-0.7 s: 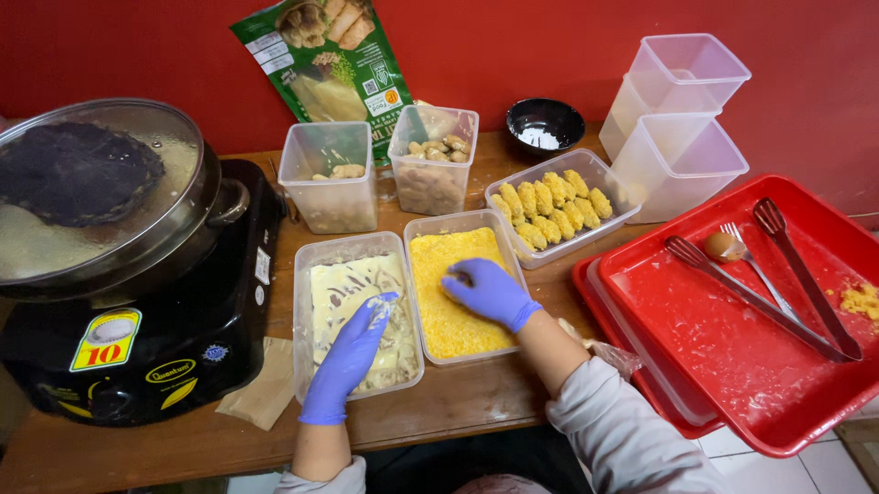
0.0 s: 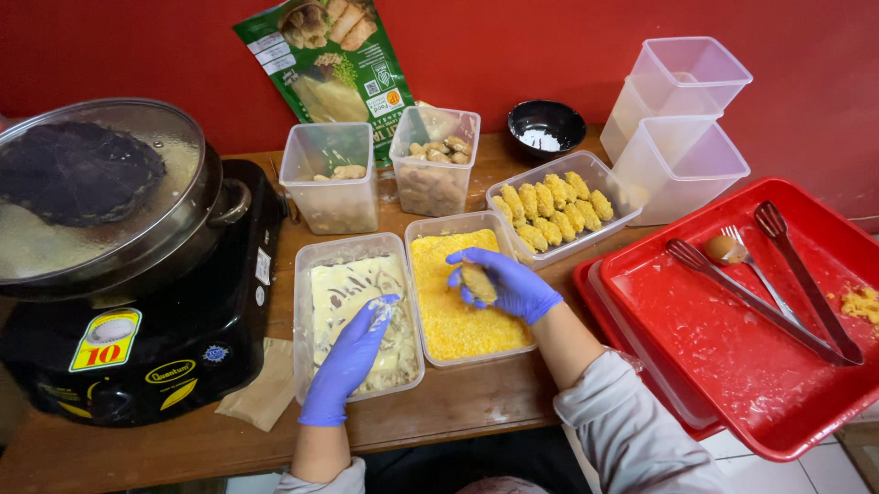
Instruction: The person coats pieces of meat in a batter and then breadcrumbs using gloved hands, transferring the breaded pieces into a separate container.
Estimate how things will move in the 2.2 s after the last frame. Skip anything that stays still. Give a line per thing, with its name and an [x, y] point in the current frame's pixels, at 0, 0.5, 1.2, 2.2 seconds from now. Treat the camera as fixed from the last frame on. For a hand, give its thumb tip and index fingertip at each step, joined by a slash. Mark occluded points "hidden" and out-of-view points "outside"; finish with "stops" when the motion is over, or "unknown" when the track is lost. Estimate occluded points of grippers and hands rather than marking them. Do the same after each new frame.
right hand: [463, 254]/[449, 262] [464, 242]/[460, 279] [441, 281]/[441, 274] [461, 254]/[462, 271]

